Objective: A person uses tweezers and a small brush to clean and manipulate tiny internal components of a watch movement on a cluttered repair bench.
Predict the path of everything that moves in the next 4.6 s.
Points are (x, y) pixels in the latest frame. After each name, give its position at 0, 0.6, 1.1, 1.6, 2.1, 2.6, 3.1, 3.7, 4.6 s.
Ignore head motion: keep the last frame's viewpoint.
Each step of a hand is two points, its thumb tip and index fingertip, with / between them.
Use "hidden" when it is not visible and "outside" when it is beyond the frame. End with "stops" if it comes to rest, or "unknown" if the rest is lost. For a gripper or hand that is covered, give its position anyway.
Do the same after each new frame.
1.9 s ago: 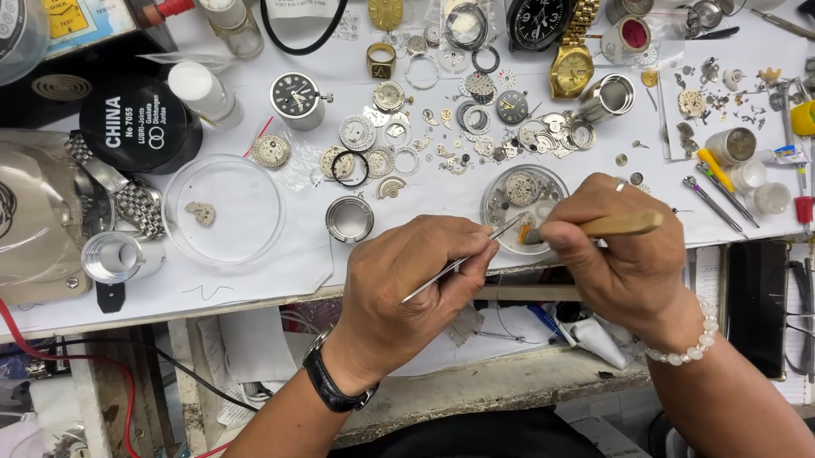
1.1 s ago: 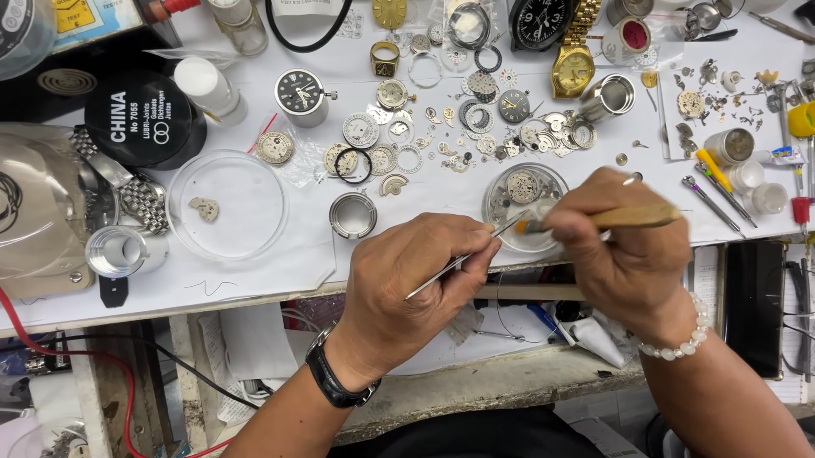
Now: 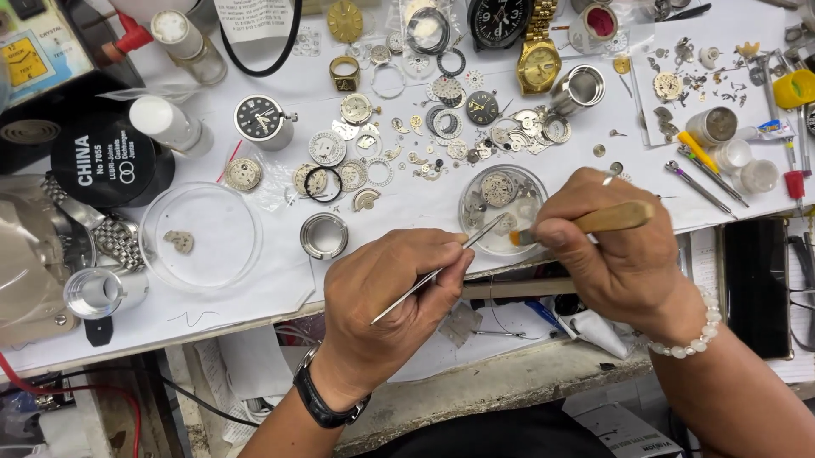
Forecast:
small wooden-handled brush: (582, 225) (588, 213) (585, 217) (648, 204) (670, 207) (618, 211) (588, 227) (587, 216) (590, 214)
right hand: (547, 227)/(539, 236) (551, 209)/(544, 211) (550, 213)/(543, 218) (620, 198)/(593, 206) (642, 199)/(614, 201) (583, 205)/(566, 209) (548, 227)/(545, 227) (543, 216)/(551, 216) (548, 212)/(542, 214)

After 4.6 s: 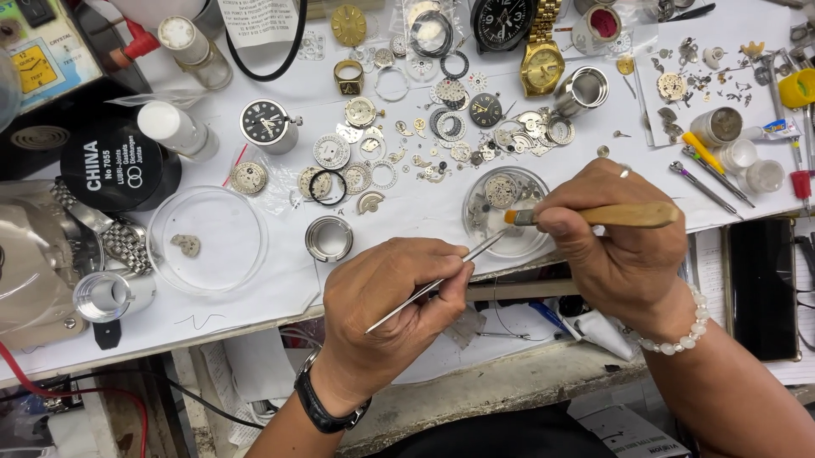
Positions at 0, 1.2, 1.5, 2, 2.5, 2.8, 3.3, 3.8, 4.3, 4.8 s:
metal tweezers: (436, 282) (435, 282) (435, 283) (437, 282) (434, 282) (434, 282) (434, 282) (442, 283) (487, 316) (478, 300)
small wooden-handled brush: (592, 216) (590, 232) (580, 239) (582, 233) (576, 229) (586, 214) (586, 213) (599, 205) (595, 212) (626, 192)
left hand: (467, 262)/(453, 263) (465, 264)/(454, 264) (465, 263)/(454, 263) (465, 264)/(454, 264) (465, 261)/(453, 261) (463, 261)/(451, 265) (464, 261)/(451, 264) (471, 269)/(460, 260) (493, 308)/(504, 296) (507, 299)/(508, 287)
right hand: (550, 214)/(544, 216) (546, 235)/(545, 235) (534, 245)/(536, 243) (538, 240)/(537, 239) (532, 238)/(538, 237) (545, 217)/(552, 212) (550, 222)/(544, 225) (561, 212)/(552, 209) (566, 216)/(550, 216) (605, 196)/(575, 202)

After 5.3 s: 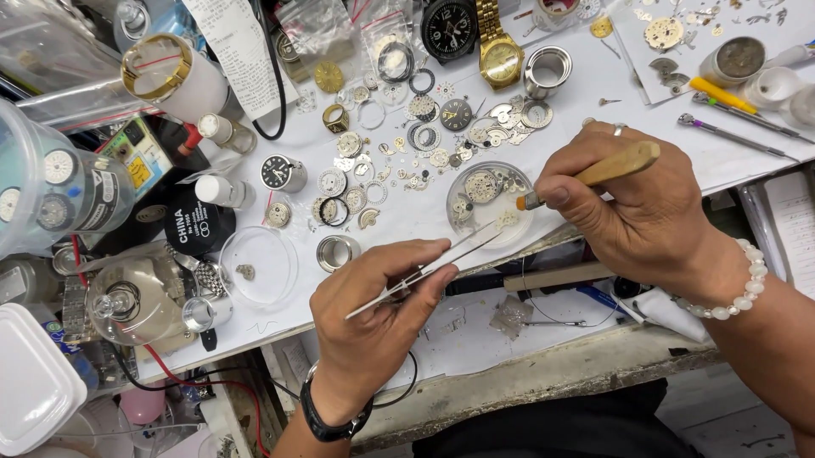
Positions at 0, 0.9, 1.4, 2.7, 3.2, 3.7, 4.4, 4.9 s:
metal tweezers: (427, 271) (428, 267) (428, 271) (426, 276) (425, 277) (423, 277) (392, 290) (412, 293)
small wooden-handled brush: (588, 177) (541, 199) (543, 193) (539, 204) (538, 211) (528, 205) (585, 186) (564, 207)
left hand: (455, 275)/(432, 248) (453, 261)/(443, 252) (453, 263)/(442, 257) (450, 262)/(439, 262) (445, 262)/(435, 261) (447, 263)/(439, 259) (424, 280)/(398, 262) (443, 284)/(426, 274)
right hand: (549, 186)/(545, 196) (501, 210)/(513, 206) (508, 203)/(521, 193) (506, 221)/(518, 213) (503, 228)/(514, 223) (496, 220)/(512, 214) (544, 190)/(542, 185) (526, 213)/(519, 202)

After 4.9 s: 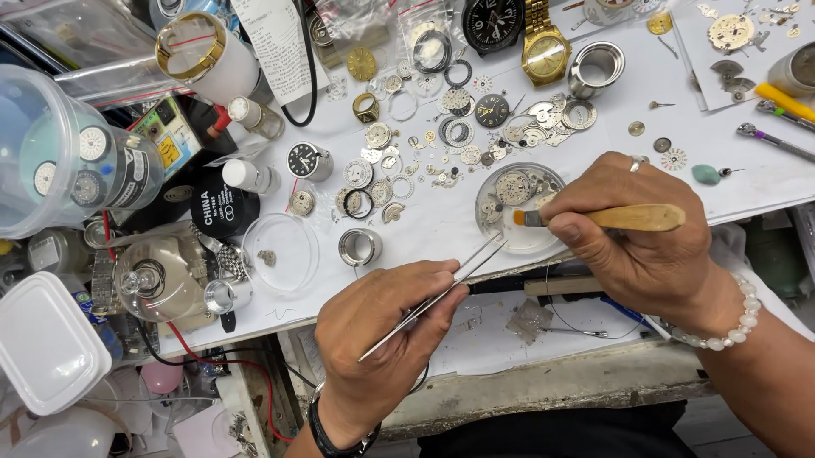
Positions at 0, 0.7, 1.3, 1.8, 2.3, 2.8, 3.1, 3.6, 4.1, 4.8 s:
metal tweezers: (433, 296) (467, 310) (472, 308) (474, 305) (470, 298) (465, 296) (469, 298) (476, 304) (477, 304) (463, 288)
small wooden-handled brush: (600, 218) (613, 212) (615, 211) (615, 212) (596, 221) (590, 222) (601, 216) (614, 210) stops
left hand: (465, 289)/(449, 279) (478, 293)/(481, 289) (480, 294)/(486, 289) (477, 295)/(490, 290) (481, 289)/(487, 288) (481, 291)/(485, 284) (481, 289)/(487, 287) (479, 298)/(491, 292) (482, 296)/(491, 291) (484, 279)/(488, 270)
right hand: (557, 221)/(550, 208) (568, 217)/(559, 204) (572, 213)/(561, 203) (575, 212)/(561, 209) (554, 227)/(548, 227) (551, 227)/(544, 225) (558, 220)/(554, 217) (571, 209)/(564, 211) (574, 212)/(563, 212) (579, 212)/(571, 205)

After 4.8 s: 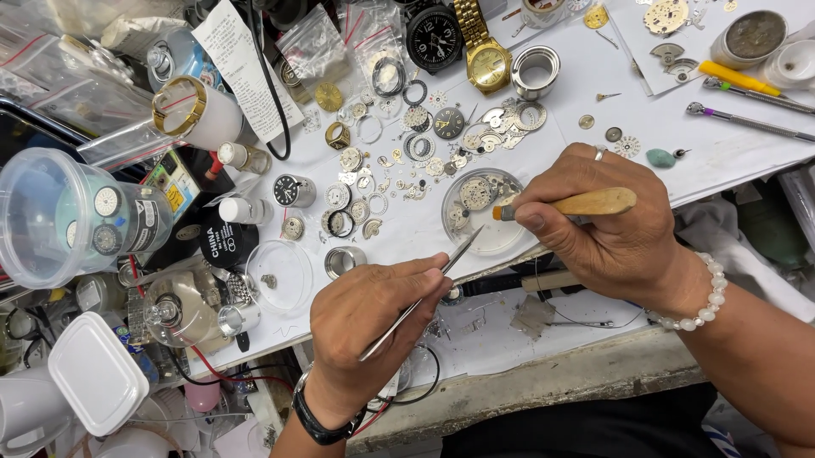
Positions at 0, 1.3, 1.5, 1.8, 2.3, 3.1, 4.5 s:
metal tweezers: (423, 295) (443, 304) (443, 303) (442, 304) (446, 302) (414, 267) (409, 268)
small wooden-handled brush: (564, 206) (569, 205) (569, 206) (568, 205) (569, 206) (547, 228) (548, 243)
left hand: (445, 284)/(440, 276) (446, 299)/(456, 290) (442, 300)/(455, 292) (447, 298)/(455, 290) (446, 296)/(458, 290) (444, 255)/(433, 258) (427, 258)/(420, 270)
right hand: (523, 212)/(521, 205) (528, 210)/(521, 210) (528, 209)/(522, 212) (527, 211)/(523, 210) (527, 211)/(523, 210) (503, 240)/(510, 227) (511, 251)/(516, 235)

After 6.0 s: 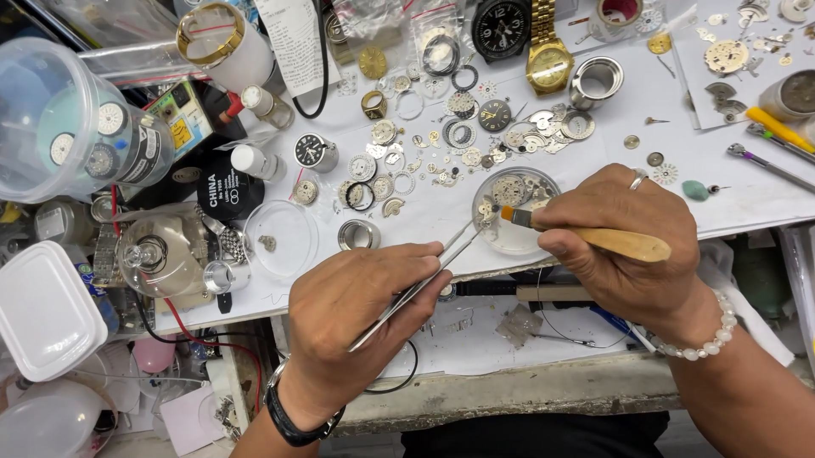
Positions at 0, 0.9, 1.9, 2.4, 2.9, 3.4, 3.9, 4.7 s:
metal tweezers: (415, 289) (434, 280) (454, 297) (459, 293) (461, 297) (457, 289) stops
small wooden-handled brush: (586, 234) (589, 218) (577, 225) (579, 225) (606, 209) (596, 213) (585, 213) (614, 204)
small metal watch bridge plate: (485, 211) (503, 219) (505, 216) (504, 218) (509, 219) (506, 223) (510, 215) (513, 218)
left hand: (445, 273)/(434, 263) (467, 269)/(457, 258) (465, 287)/(468, 276) (469, 277)/(470, 283) (465, 289)/(471, 285) (461, 287)/(470, 280) stops
right hand: (544, 240)/(544, 220) (548, 219)/(550, 207) (539, 225)/(537, 218) (540, 225)/(538, 218) (569, 208)/(553, 204) (560, 212)/(550, 207) (555, 209)/(547, 206) (585, 196)/(567, 201)

